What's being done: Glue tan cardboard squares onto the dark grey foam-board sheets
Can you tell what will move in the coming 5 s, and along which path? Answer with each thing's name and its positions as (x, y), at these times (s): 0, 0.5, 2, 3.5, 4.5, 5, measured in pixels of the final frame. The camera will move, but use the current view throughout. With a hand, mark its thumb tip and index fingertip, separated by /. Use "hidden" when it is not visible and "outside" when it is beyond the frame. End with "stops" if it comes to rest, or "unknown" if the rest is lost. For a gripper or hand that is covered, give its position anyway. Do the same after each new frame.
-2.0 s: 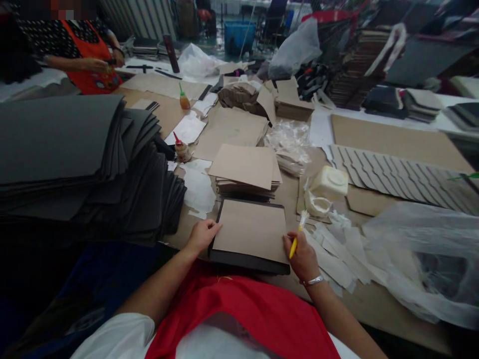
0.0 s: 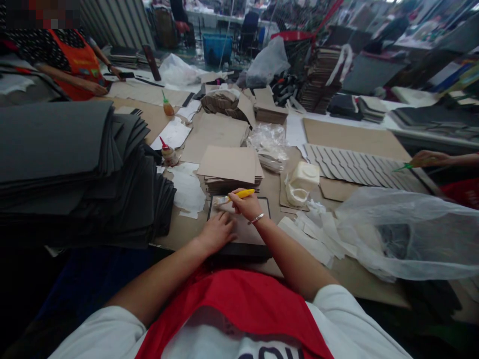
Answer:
yellow-handled glue brush: (238, 196) (321, 224) (291, 238) (270, 200) (290, 213) (262, 201)
white paper strip: hidden hidden (285, 233) (240, 198) (233, 207) (233, 207)
dark grey foam-board sheet: (49, 140) (49, 140) (49, 140) (49, 140) (49, 140) (14, 142)
left hand: (235, 235)/(235, 221) (235, 235)/(235, 223) (277, 232)/(272, 236) (220, 198)/(215, 204) (198, 223)/(197, 207) (54, 179)/(53, 166)
right hand: (232, 193)/(233, 197) (308, 219)/(304, 215) (279, 241)/(279, 235) (262, 202)/(264, 198) (275, 214)/(277, 205) (242, 210)/(246, 200)

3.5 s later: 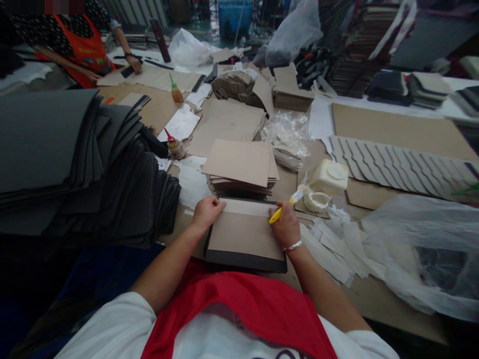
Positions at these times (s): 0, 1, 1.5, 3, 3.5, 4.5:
yellow-handled glue brush: (284, 208) (308, 231) (273, 229) (334, 208) (356, 219) (243, 134)
white paper strip: (247, 207) (234, 234) (234, 234) hidden hidden hidden
dark grey foam-board sheet: (37, 140) (37, 140) (7, 142) (246, 238) stops
left hand: (225, 202)/(219, 209) (191, 246)/(191, 227) (6, 200)/(10, 180) (240, 229)/(242, 213) (251, 184)/(252, 177) (256, 182)/(256, 182)
right hand: (273, 210)/(277, 205) (288, 229)/(292, 217) (246, 237)/(252, 224) (329, 210)/(327, 207) (349, 213)/(345, 214) (239, 134)/(239, 139)

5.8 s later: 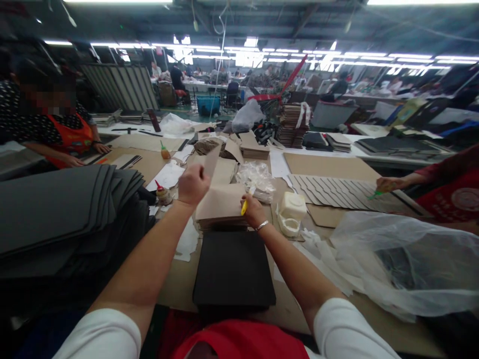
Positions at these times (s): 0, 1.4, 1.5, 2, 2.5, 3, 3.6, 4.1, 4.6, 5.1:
yellow-handled glue brush: (247, 201) (272, 263) (272, 263) (273, 265) (273, 265) (271, 263) (254, 247) (231, 232) (286, 242) (297, 288)
tan cardboard square: (210, 165) (233, 259) stops
left hand: (204, 179)/(205, 177) (200, 273)/(196, 285) (201, 273)/(196, 285) (205, 275)/(199, 287) (203, 274)/(197, 285) (200, 276)/(195, 285) (207, 274)/(219, 259) (227, 279)/(236, 265) (240, 281)/(237, 272) (249, 281)/(249, 271)
right hand: (242, 203)/(242, 200) (263, 264)/(265, 263) (262, 264)/(265, 263) (265, 265)/(266, 263) (264, 266)/(265, 264) (261, 266)/(265, 263) (247, 255)/(246, 250) (223, 227)/(225, 232) (280, 237)/(280, 242) (294, 291)/(291, 287)

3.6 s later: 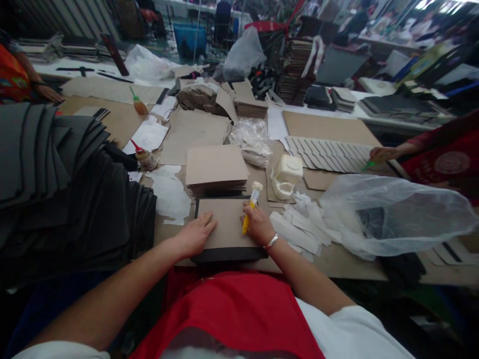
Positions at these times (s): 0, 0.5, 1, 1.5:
yellow-handled glue brush: (251, 209) (229, 195) (286, 203) (287, 241)
left hand: (204, 236)/(216, 222) (225, 239)/(233, 227) (237, 240)/(234, 233) (246, 240)/(246, 231)
right hand: (243, 217)/(243, 212) (219, 190)/(221, 196) (280, 198)/(279, 203) (284, 244)/(282, 241)

